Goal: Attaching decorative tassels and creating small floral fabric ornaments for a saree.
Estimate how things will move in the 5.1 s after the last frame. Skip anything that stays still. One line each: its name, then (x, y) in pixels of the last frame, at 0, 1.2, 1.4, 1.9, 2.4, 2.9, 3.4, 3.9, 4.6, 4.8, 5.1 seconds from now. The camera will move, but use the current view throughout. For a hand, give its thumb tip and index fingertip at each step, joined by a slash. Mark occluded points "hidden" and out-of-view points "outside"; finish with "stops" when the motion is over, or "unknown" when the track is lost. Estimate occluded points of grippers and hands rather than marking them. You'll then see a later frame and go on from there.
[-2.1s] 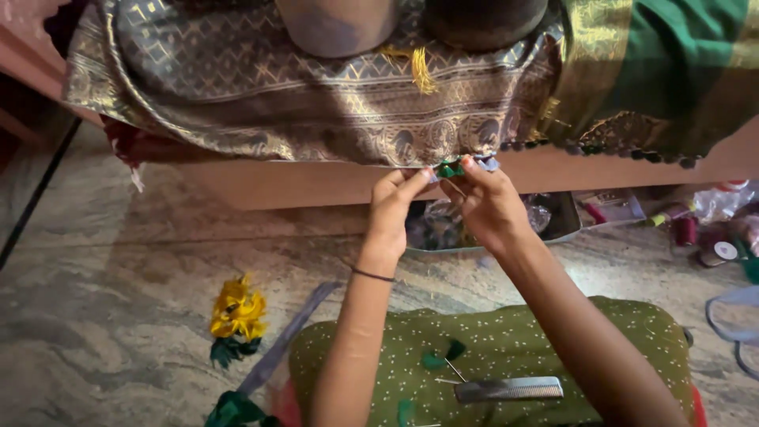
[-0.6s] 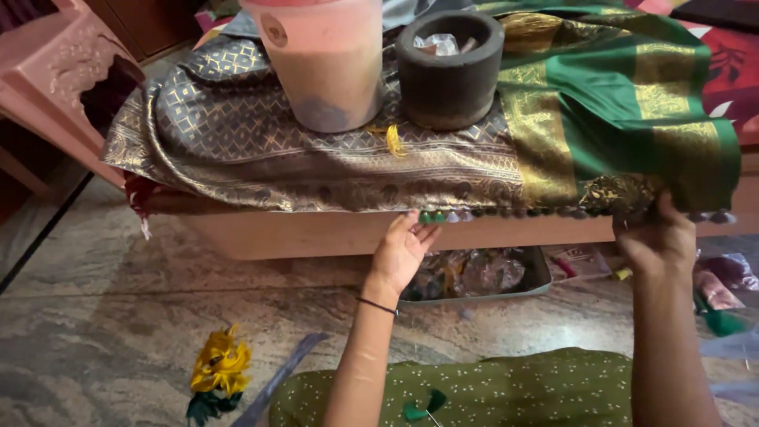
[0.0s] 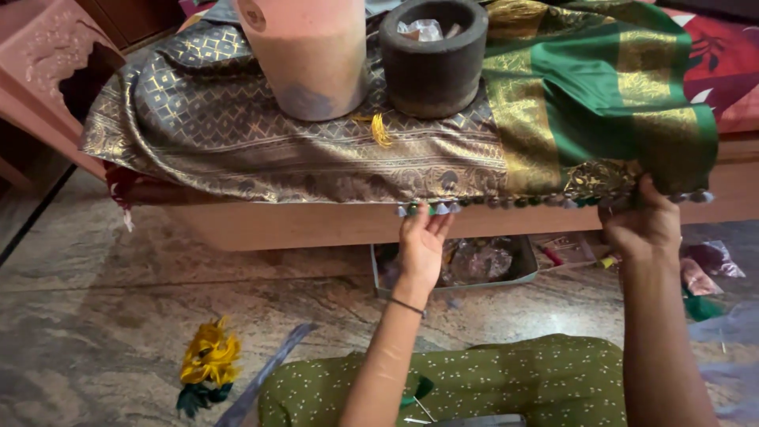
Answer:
green and grey brocade saree with tassels: (421, 148) (423, 149) (424, 152) (423, 152) (424, 151) (418, 150) (419, 152) (430, 154) (414, 124) (411, 120) (409, 116)
green tassel on a stick: outside outside outside outside outside outside outside outside outside outside (354, 415)
left hand: (416, 206)/(433, 206) (408, 214)/(415, 205) (412, 204)/(417, 201) (436, 204)/(442, 211) (449, 207)/(451, 211) (451, 217)/(453, 231) (466, 212)/(466, 217) (422, 213)/(464, 207) (385, 420)/(388, 406) outside outside
right hand: (648, 174)/(645, 161) (640, 179)/(636, 170) (638, 179)/(633, 171) (636, 181)/(631, 171) (633, 182)/(628, 176) (631, 187)/(626, 179) (631, 190)/(625, 185) (656, 184)/(637, 176) (557, 359)/(545, 356) outside/(443, 412) (435, 419)/(427, 412)

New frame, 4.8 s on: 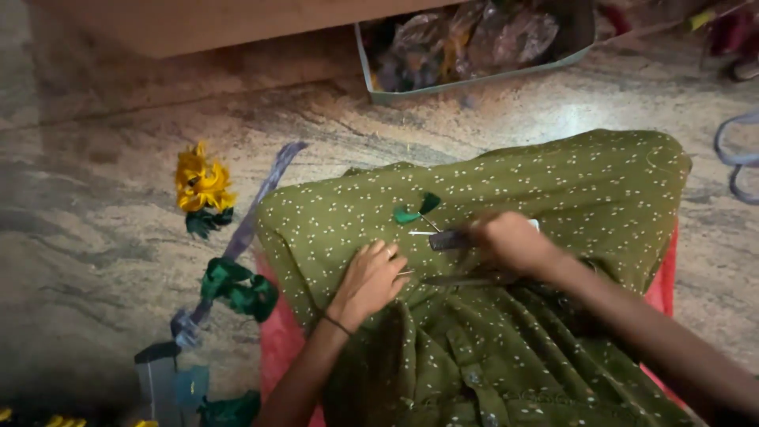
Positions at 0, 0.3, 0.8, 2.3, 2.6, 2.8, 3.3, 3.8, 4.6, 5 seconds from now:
lavender silk thread bundle: hidden hidden hidden outside outside outside (757, 182) (526, 219) (510, 224) (479, 295)
green tassel on a stick: (378, 246) (372, 235) (362, 217) hidden hidden hidden hidden hidden hidden hidden
dark green tassel on a stick: (429, 203) (440, 207) (393, 251) hidden hidden hidden hidden hidden hidden hidden
left hand: (403, 275)/(400, 262) (398, 261)/(393, 258) (371, 231)/(371, 224) unknown
right hand: (477, 243)/(461, 231) (452, 239)/(443, 234) (441, 251)/(420, 237) (741, 135)/(746, 133) (757, 146)/(756, 146) outside outside (574, 217)/(564, 219) (521, 135)/(515, 134) (492, 141)/(482, 131)

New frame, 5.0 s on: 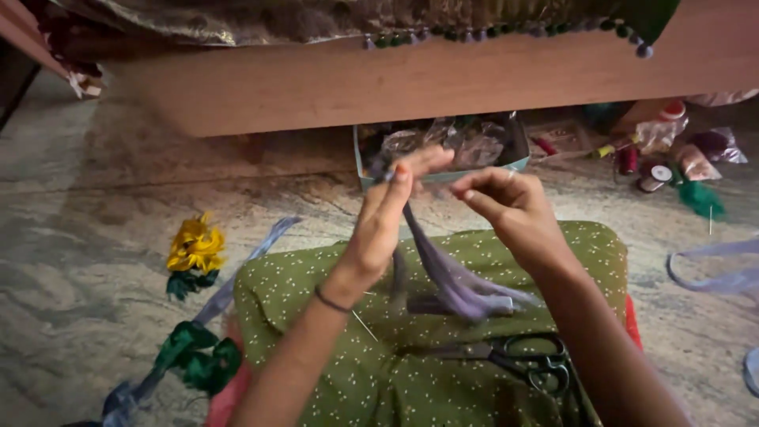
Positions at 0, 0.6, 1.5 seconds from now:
lavender silk thread bundle: (421, 237) (417, 189) (413, 172)
left hand: (397, 167)/(443, 160) (424, 124)/(458, 117) (407, 101)/(431, 90)
right hand: (462, 198)/(454, 189) (419, 175)/(425, 161) (425, 158)/(425, 155)

